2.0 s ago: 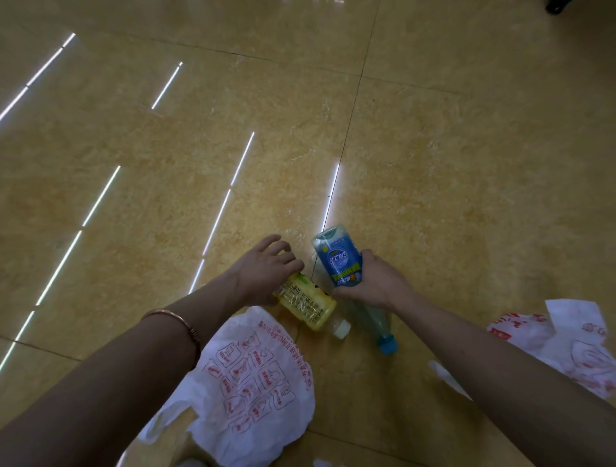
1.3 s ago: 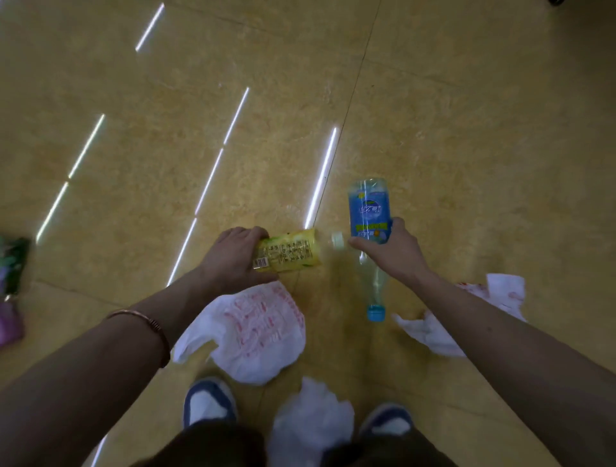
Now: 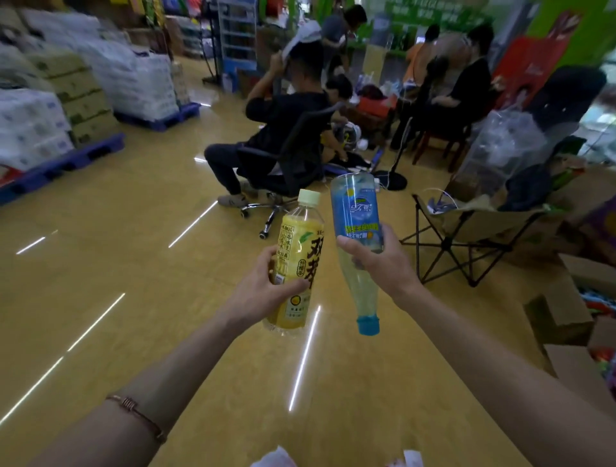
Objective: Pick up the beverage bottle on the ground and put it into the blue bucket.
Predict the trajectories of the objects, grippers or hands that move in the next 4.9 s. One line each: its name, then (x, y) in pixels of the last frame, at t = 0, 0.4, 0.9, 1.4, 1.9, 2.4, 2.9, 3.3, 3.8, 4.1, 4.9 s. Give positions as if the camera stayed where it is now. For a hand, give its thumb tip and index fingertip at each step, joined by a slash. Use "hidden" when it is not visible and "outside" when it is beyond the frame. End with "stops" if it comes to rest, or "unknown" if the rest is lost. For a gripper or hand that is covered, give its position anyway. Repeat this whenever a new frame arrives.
yellow-label drink bottle: (297, 265) (183, 376) hidden hidden hidden hidden hidden outside outside outside outside
blue-label clear bottle: (359, 248) (254, 309) outside hidden hidden hidden outside outside outside outside outside
left hand: (311, 280)/(290, 246) (220, 360)/(179, 326) outside unknown
right hand: (339, 240)/(355, 228) (226, 302)/(242, 267) outside unknown

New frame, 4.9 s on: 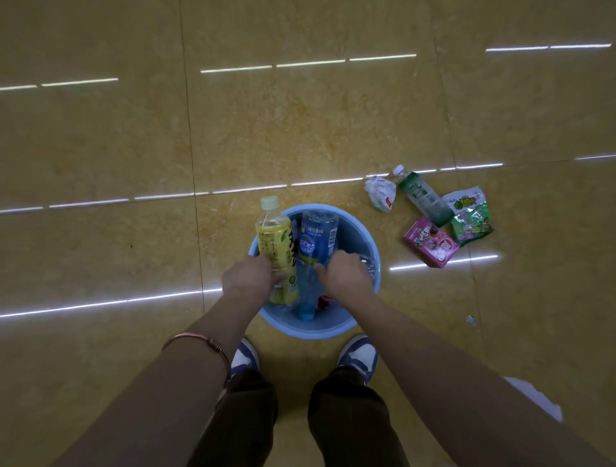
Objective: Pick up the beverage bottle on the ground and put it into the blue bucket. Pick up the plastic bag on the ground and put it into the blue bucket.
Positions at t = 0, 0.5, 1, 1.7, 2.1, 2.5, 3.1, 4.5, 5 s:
yellow-label drink bottle: (277, 253) (282, 278) stops
left hand: (282, 271)/(261, 275) (309, 262)/(289, 239) outside/(585, 40) unknown
right hand: (316, 263)/(332, 267) (348, 247)/(372, 237) outside unknown

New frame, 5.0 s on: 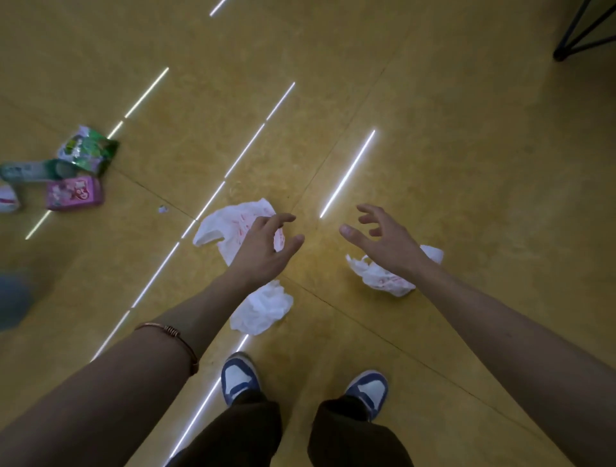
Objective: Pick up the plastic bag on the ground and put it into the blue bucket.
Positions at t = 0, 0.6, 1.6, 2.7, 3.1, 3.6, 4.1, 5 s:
plain white crumpled plastic bag: (261, 308) (261, 308) (297, 263) hidden hidden hidden hidden outside
crumpled white plastic bag with red print: (390, 274) (390, 274) (367, 241) hidden hidden hidden hidden outside
left hand: (302, 235)/(295, 216) (292, 309)/(288, 274) (301, 237)/(298, 213) unknown
right hand: (343, 223)/(358, 203) (356, 288)/(363, 248) (381, 217)/(368, 192) unknown

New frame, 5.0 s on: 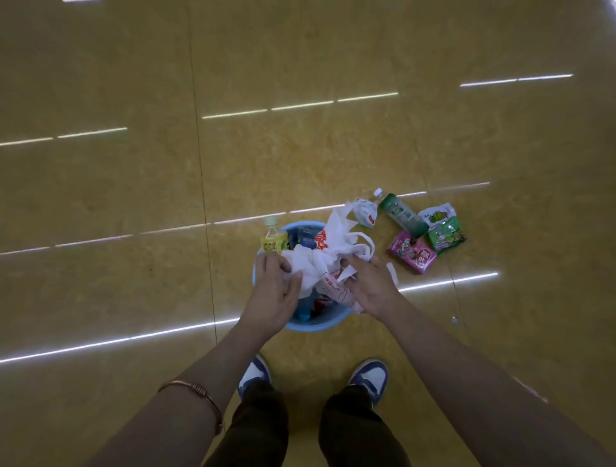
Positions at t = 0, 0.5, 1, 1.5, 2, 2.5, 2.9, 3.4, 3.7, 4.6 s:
plain white crumpled plastic bag: (305, 267) (314, 295) (313, 300) (300, 304) (308, 300) (305, 301) (283, 300) (288, 300) (287, 298) (315, 299)
crumpled white plastic bag with red print: (345, 258) (367, 279) (344, 294) (348, 301) (341, 297) (336, 292) (339, 290) (321, 299) (315, 303) (324, 310)
left hand: (297, 272)/(288, 270) (298, 318)/(308, 273) (292, 312)/(297, 291) (304, 318)/(311, 300) (309, 308)/(306, 304) (305, 318)/(305, 309) (297, 342)/(305, 312) (297, 312)/(304, 295) (297, 307)/(299, 302) (314, 285)/(310, 246)
right hand: (343, 255)/(337, 251) (324, 299)/(324, 264) (338, 300)/(338, 298) (317, 316)/(311, 312) (302, 301)/(309, 305) (314, 308)/(316, 303) (333, 304)/(330, 303) (323, 310)/(323, 298) (319, 315)/(313, 309) (337, 270)/(353, 248)

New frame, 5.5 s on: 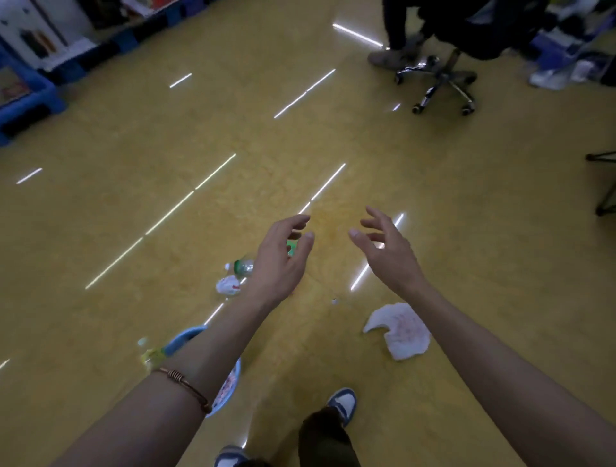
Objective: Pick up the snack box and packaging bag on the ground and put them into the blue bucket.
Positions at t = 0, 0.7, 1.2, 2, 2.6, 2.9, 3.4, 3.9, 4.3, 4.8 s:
pink snack box: (281, 284) (281, 284) (281, 284) (281, 284) (281, 284) (281, 284) (284, 283) (272, 270) (262, 251) (196, 226)
green and white snack bag: (292, 247) (292, 247) (292, 247) (292, 247) (292, 247) (292, 247) (286, 251) (288, 246) (274, 223) (201, 184)
left hand: (309, 231)/(310, 213) (400, 212)/(401, 201) (272, 181)/(272, 174) (264, 223)/(258, 217) (275, 268)/(266, 257) (286, 283)/(280, 263) (278, 289)/(278, 267) (277, 281)/(264, 263) (273, 262)/(247, 245) (213, 223)/(174, 229)
right hand: (350, 228)/(365, 204) (471, 234)/(483, 214) (331, 178)/(342, 159) (280, 208)/(282, 192) (279, 254)/(278, 235) (284, 265)/(280, 240) (285, 269)/(284, 242) (287, 258)/(288, 236) (277, 234)/(273, 217) (210, 198)/(198, 178)

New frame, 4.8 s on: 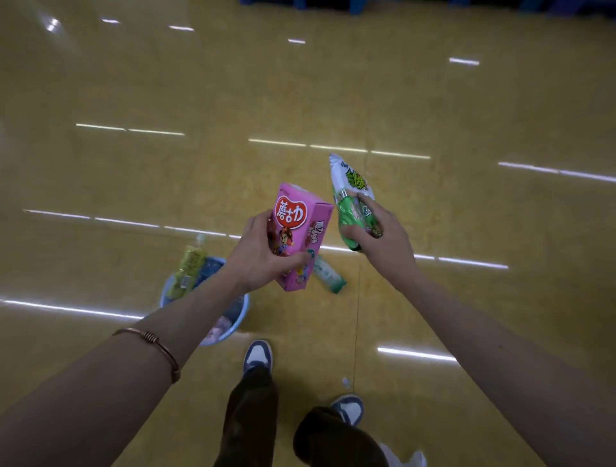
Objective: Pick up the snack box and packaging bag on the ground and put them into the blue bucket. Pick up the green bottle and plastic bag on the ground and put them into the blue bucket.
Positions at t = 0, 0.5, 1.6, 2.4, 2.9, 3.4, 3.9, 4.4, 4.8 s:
pink snack box: (299, 236) (115, 241) (74, 259) (161, 298) (177, 298) (177, 297) (95, 311) stops
green and white snack bag: (353, 202) (246, 192) (151, 242) (201, 286) (209, 297) (208, 297) (177, 302) stops
left hand: (314, 257)/(284, 212) (163, 254)/(149, 234) (108, 279)/(101, 253) (177, 311)/(173, 289) (191, 314)/(185, 302) (191, 316)/(179, 292) (164, 256)/(166, 238) (62, 71)/(109, 39) unknown
right hand: (343, 226)/(359, 191) (236, 223)/(263, 177) (132, 260)/(177, 236) (192, 295)/(208, 282) (201, 306)/(212, 305) (201, 307)/(204, 317) (186, 243)/(214, 238) (166, 92)/(244, 73) unknown

